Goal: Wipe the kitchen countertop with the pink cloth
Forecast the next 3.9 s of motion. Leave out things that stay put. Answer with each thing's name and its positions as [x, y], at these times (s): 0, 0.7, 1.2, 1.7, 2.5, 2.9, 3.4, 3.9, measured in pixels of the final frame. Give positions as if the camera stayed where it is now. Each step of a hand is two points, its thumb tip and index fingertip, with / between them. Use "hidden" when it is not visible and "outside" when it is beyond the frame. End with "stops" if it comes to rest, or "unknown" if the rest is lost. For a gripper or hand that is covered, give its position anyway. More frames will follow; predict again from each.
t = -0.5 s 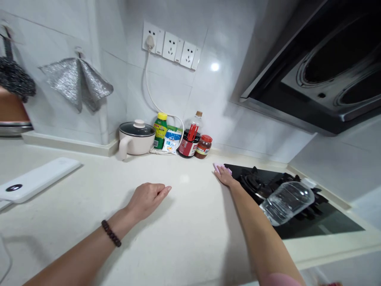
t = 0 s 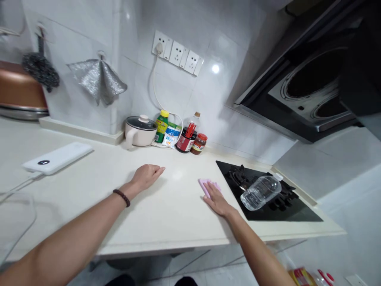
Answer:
pink cloth: [209, 186] [191, 206] [191, 205] [158, 162] [195, 166] [167, 152] [139, 154] [125, 150]
left hand: [164, 168]/[153, 178] [162, 173]/[161, 172] [204, 211]/[205, 205] [168, 162]/[165, 159] [200, 167]/[198, 163] [170, 153]/[169, 151] [144, 158]/[141, 156] [131, 152]/[126, 150]
right hand: [203, 198]/[203, 184] [234, 210]/[232, 196] [231, 209]/[230, 196] [229, 210]/[229, 197] [228, 210]/[229, 198] [225, 210]/[227, 199] [227, 212]/[226, 202] [227, 212]/[226, 203]

